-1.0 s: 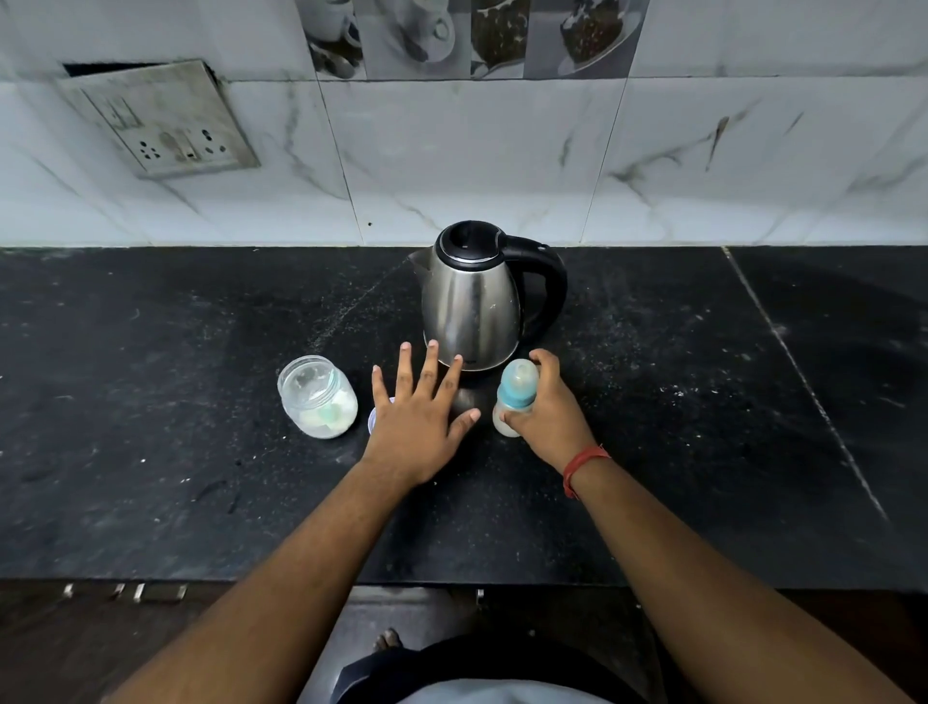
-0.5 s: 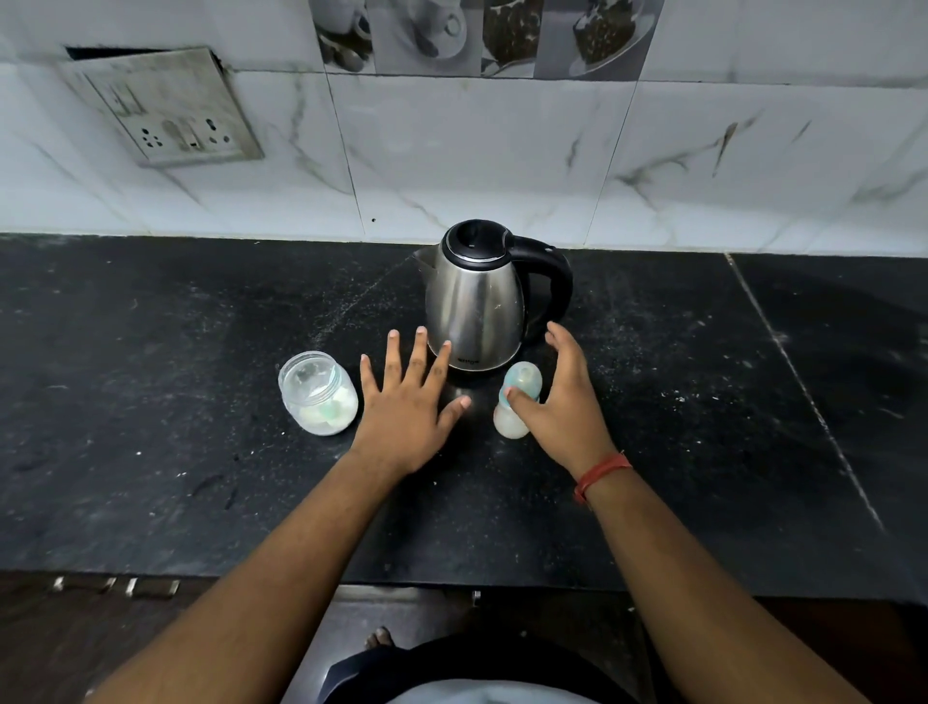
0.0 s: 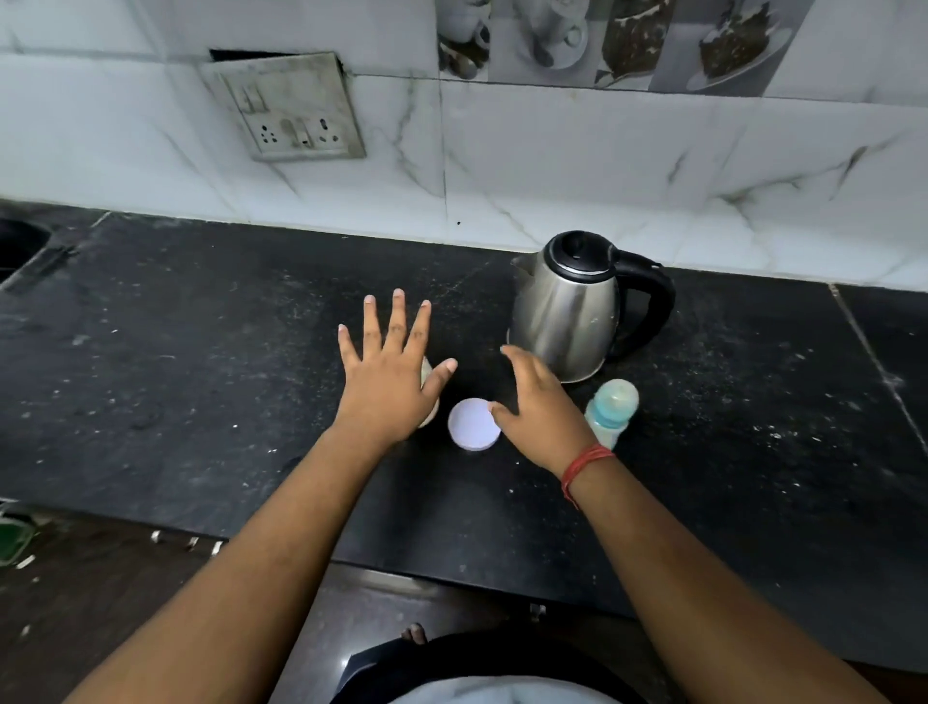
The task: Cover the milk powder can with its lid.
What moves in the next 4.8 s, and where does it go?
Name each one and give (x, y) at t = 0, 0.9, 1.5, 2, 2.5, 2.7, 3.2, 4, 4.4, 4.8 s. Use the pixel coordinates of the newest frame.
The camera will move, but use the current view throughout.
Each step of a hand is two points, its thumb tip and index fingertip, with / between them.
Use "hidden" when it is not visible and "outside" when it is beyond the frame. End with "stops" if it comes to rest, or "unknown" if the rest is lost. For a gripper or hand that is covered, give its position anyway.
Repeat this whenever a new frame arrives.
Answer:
clear milk powder jar: (429, 398) (403, 383) (452, 370) (513, 357) (533, 356) (532, 349) (533, 327) (518, 348) (518, 350) (510, 339)
round lavender lid: (474, 424) (469, 417) (514, 326) (537, 328) (559, 325) (564, 313) (564, 292) (560, 306) (551, 313) (532, 307)
left hand: (450, 360)/(422, 303) (429, 422)/(390, 356) (472, 406)/(443, 345) (537, 391)/(514, 317) (545, 383)/(542, 308) (539, 369)/(537, 302) (552, 349)/(544, 280) (527, 364)/(525, 317) (528, 364)/(522, 312) (518, 360)/(508, 302)
right hand: (493, 405)/(505, 346) (460, 441)/(468, 384) (503, 334)/(535, 320) (514, 367)/(544, 336) (537, 364)/(519, 294) (534, 346)/(528, 284) (537, 308)/(530, 267) (552, 343)/(529, 280) (542, 345)/(521, 287) (541, 288)/(569, 318)

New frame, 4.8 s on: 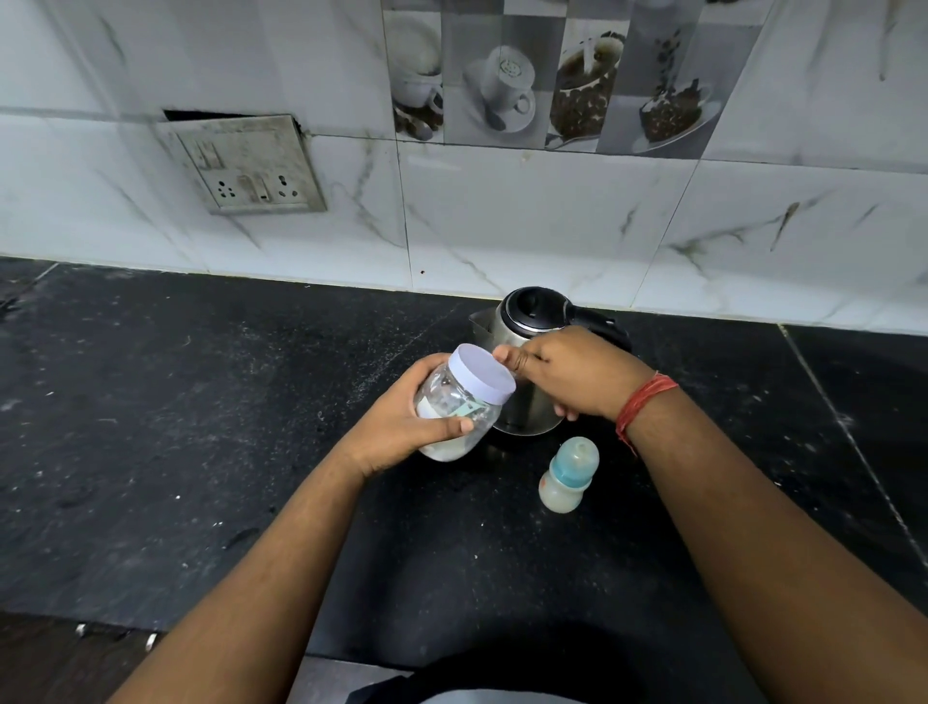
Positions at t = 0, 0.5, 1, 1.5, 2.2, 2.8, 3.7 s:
clear milk powder jar: (460, 408) (468, 411) (472, 411) (472, 420) (457, 427) (431, 444) (427, 457)
round lavender lid: (481, 373) (491, 376) (493, 373) (495, 388) (475, 389) (434, 421) (427, 437)
left hand: (471, 425)/(461, 362) (481, 436)/(470, 364) (490, 435)/(475, 360) (487, 443)/(476, 370) (469, 448)/(467, 378) (445, 474)/(424, 407) (444, 491)/(407, 410)
right hand: (491, 352)/(522, 378) (465, 390)/(500, 369) (463, 392)/(487, 357) (485, 424)/(471, 352) (447, 411)/(468, 374) (426, 457)/(445, 373) (433, 469)/(452, 400)

